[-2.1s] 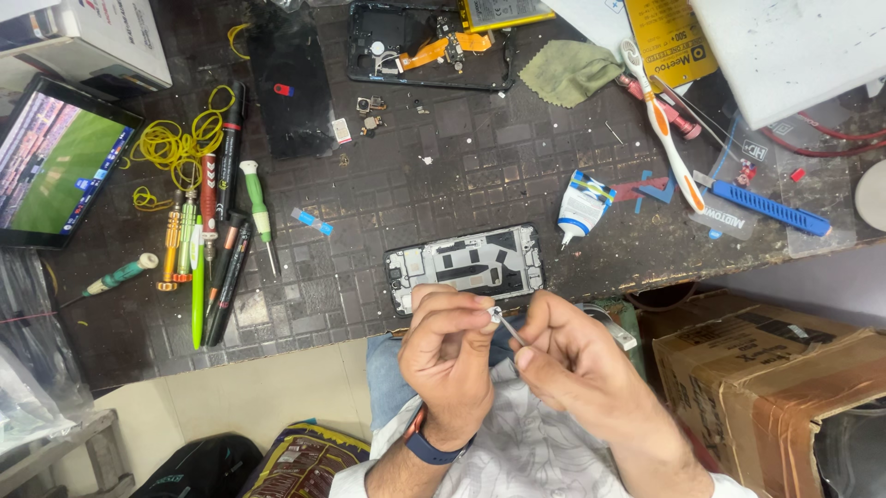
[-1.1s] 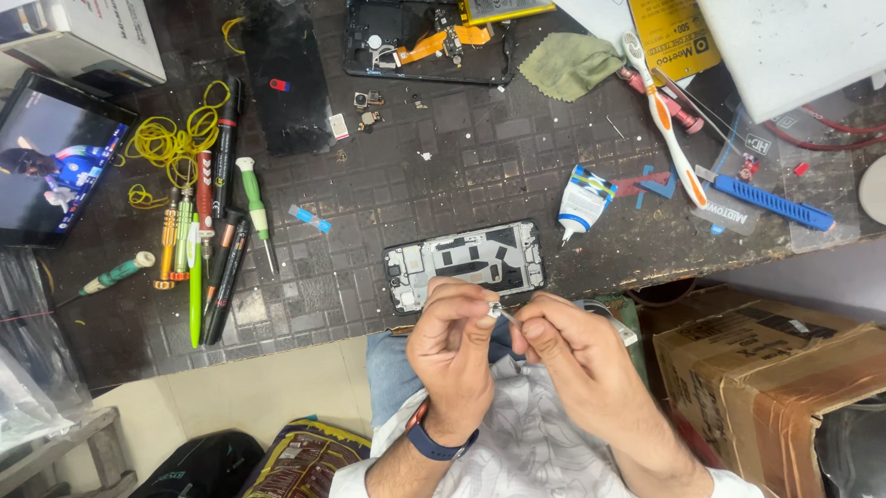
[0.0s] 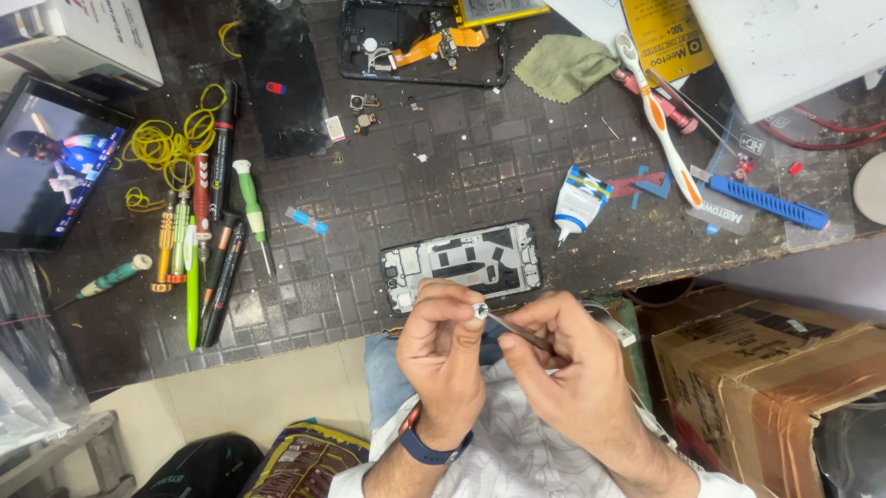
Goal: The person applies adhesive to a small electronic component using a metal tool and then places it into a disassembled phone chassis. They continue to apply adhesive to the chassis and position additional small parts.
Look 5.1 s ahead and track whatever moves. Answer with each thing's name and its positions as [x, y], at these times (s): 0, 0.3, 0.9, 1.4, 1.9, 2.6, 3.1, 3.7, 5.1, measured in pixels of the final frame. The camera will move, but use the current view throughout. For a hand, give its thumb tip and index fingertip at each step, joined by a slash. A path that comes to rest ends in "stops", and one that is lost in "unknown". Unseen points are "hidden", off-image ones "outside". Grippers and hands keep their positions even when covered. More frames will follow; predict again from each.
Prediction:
metal tweezers: [523, 335] [512, 317] [510, 326] [523, 322] [535, 324] [568, 338] [568, 354] [691, 307] [695, 154]
small white glue cap: [480, 310] [481, 306] [483, 306] [476, 313] [456, 321] hidden hidden hidden [446, 298]
left hand: [482, 313]/[472, 316] [483, 311]/[474, 314] [484, 309]/[475, 309] [476, 313]/[466, 309] [445, 312]/[472, 328] [530, 358]/[523, 353] [525, 379]/[505, 377] [395, 352]/[392, 357] [458, 307]/[448, 280]
right hand: [505, 340]/[513, 323] [519, 324]/[523, 314] [520, 333]/[522, 337] [532, 329]/[525, 324] [543, 328]/[540, 315] [571, 348]/[550, 326] [573, 358]/[551, 343] [700, 303]/[705, 301] [565, 248]/[597, 181]

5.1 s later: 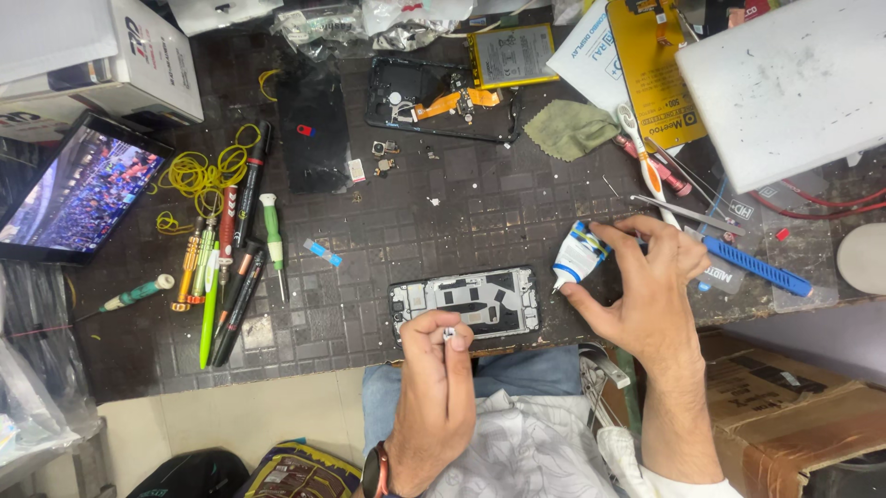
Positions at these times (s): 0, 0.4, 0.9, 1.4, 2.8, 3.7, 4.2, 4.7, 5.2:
white and blue glue tube: [580, 253] [617, 271] [613, 284] [585, 274] [560, 281] stops
small white glue cap: [448, 333] [416, 325] [377, 315] [392, 309] [401, 308] stops
left hand: [459, 343]/[451, 316] [419, 342]/[432, 342] [416, 303]/[391, 308] [421, 303]/[402, 296] [424, 294]/[411, 300] stops
right hand: [564, 291]/[597, 230] [582, 298]/[643, 248] [597, 293]/[618, 276] [589, 282]/[602, 269] [564, 286]/[573, 275] stops

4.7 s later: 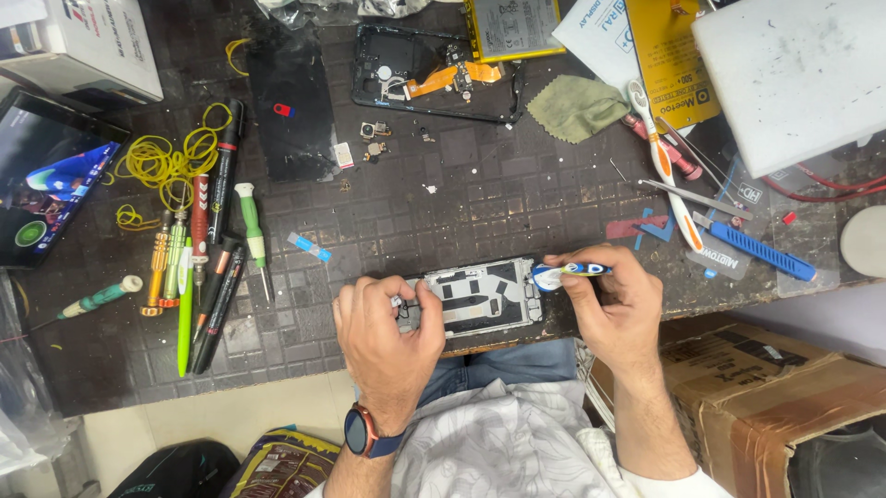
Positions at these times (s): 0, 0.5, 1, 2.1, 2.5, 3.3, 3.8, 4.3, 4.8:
left hand: [420, 285]/[407, 294] [420, 285]/[406, 295] [420, 286]/[407, 294] [420, 285]/[406, 295] [420, 285]/[406, 296] [420, 285]/[406, 296] [420, 285]/[406, 296] [420, 285]/[406, 295] [406, 308]/[406, 268]
right hand: [567, 270]/[573, 262] [569, 271]/[576, 263] [565, 272]/[570, 267] [564, 274]/[569, 267] [563, 273]/[569, 267] [563, 274]/[566, 267] [562, 273]/[568, 267] [569, 271]/[576, 261] [582, 273]/[595, 261]

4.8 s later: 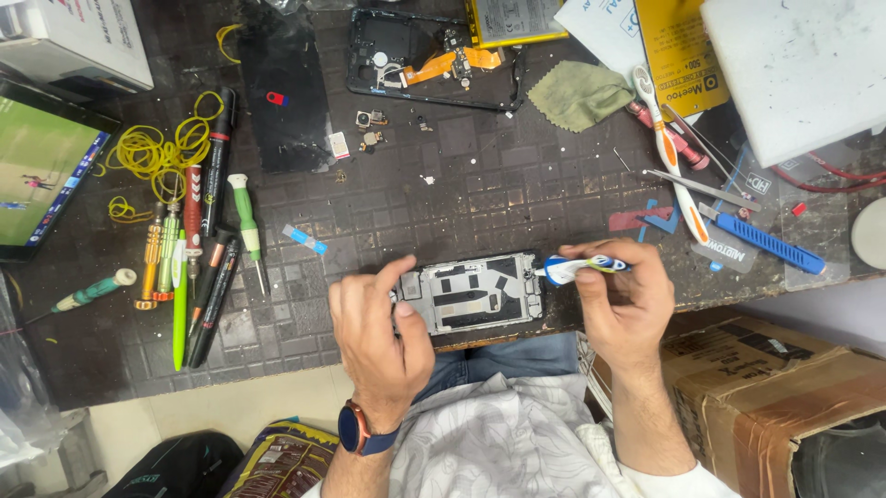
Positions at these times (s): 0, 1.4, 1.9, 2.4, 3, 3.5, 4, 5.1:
white and blue glue tube: [579, 267] [512, 282] [511, 283] [510, 282] [501, 285] [595, 200] [533, 167] [525, 160]
small white glue cap: [393, 296] [449, 286] [450, 286] [451, 286] [458, 285] [542, 234] [577, 185] [571, 189]
left hand: [404, 301]/[404, 261] [443, 290]/[448, 270] [443, 290]/[449, 270] [439, 294]/[450, 270] [451, 293]/[454, 264] [491, 330]/[454, 256] [487, 324]/[451, 261] [486, 318]/[452, 270]
right hand: [584, 266]/[597, 254] [516, 282]/[523, 268] [517, 281]/[524, 267] [514, 281]/[523, 266] [511, 285]/[519, 270] [603, 178]/[608, 151] [515, 122]/[499, 136] [484, 97]/[475, 81]

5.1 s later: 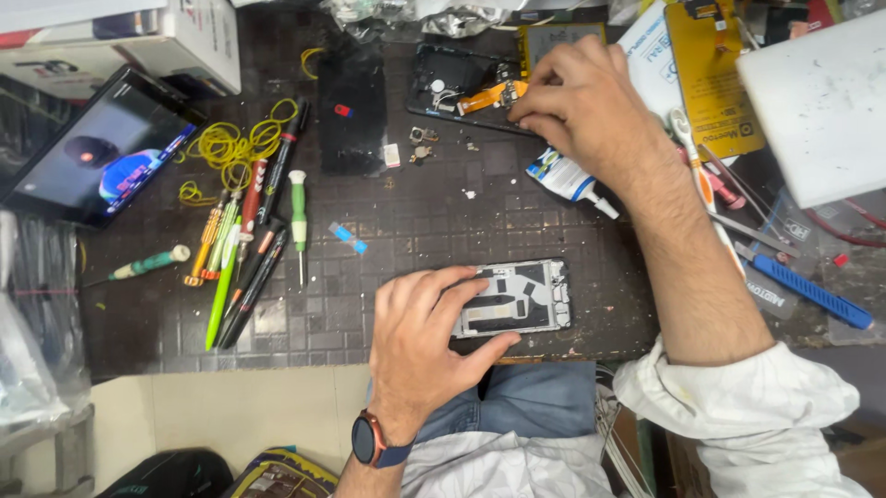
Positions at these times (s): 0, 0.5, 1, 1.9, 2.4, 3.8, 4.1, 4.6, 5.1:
tiny dark electronic component: [515, 119] [533, 92] [573, 62] [568, 286] [564, 281] [593, 282] [607, 285] [601, 285] [595, 289]
left hand: [510, 338]/[481, 284] [509, 335]/[480, 288] [521, 287]/[510, 269] [564, 238]/[530, 224] [566, 228]/[538, 221] [570, 247]/[556, 232] [591, 293]/[598, 272] [586, 284]/[579, 275] [577, 267]/[575, 257]
right hand: [526, 131]/[519, 116] [548, 96]/[548, 92] [591, 67]/[588, 61] [570, 291]/[578, 285] [566, 290]/[569, 278] [602, 282]/[608, 275] [622, 289]/[628, 281] [603, 295]/[619, 283] [596, 292]/[610, 289]

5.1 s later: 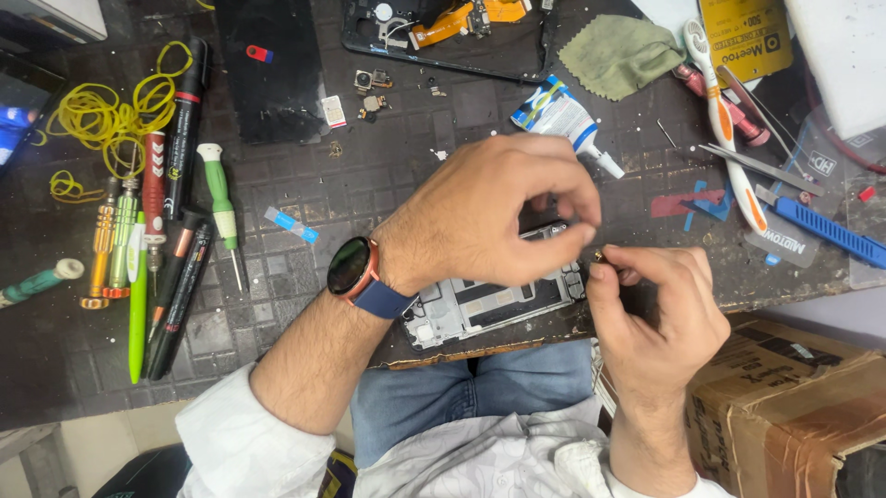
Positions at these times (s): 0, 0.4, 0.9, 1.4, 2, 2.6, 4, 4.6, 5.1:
metal tweezers: [763, 167] [763, 167] [763, 167] [763, 167] [763, 167] [763, 167] [731, 156] [825, 176] [838, 179]
silver and black phone chassis: [491, 293] [491, 293] [486, 292] [484, 292] [474, 289] [477, 290] [480, 289] stops
tiny dark electronic component: [597, 255] [571, 250] [563, 251] [559, 252] [548, 262] [549, 269] hidden hidden hidden
left hand: [581, 236]/[576, 224] [557, 220]/[562, 210] [545, 225]/[560, 215] [549, 244]/[565, 223] [532, 251]/[556, 228] [535, 251]/[553, 229] [555, 267]/[553, 236] [554, 245]/[555, 236] [562, 244]/[545, 221]
right hand: [597, 257]/[615, 254] [576, 262]/[587, 247] [568, 263]/[575, 246] [565, 266]/[573, 244] [548, 295]/[545, 272] [558, 300]/[558, 273] [716, 187]/[725, 161] [841, 202]/[837, 190] outside/[856, 224]

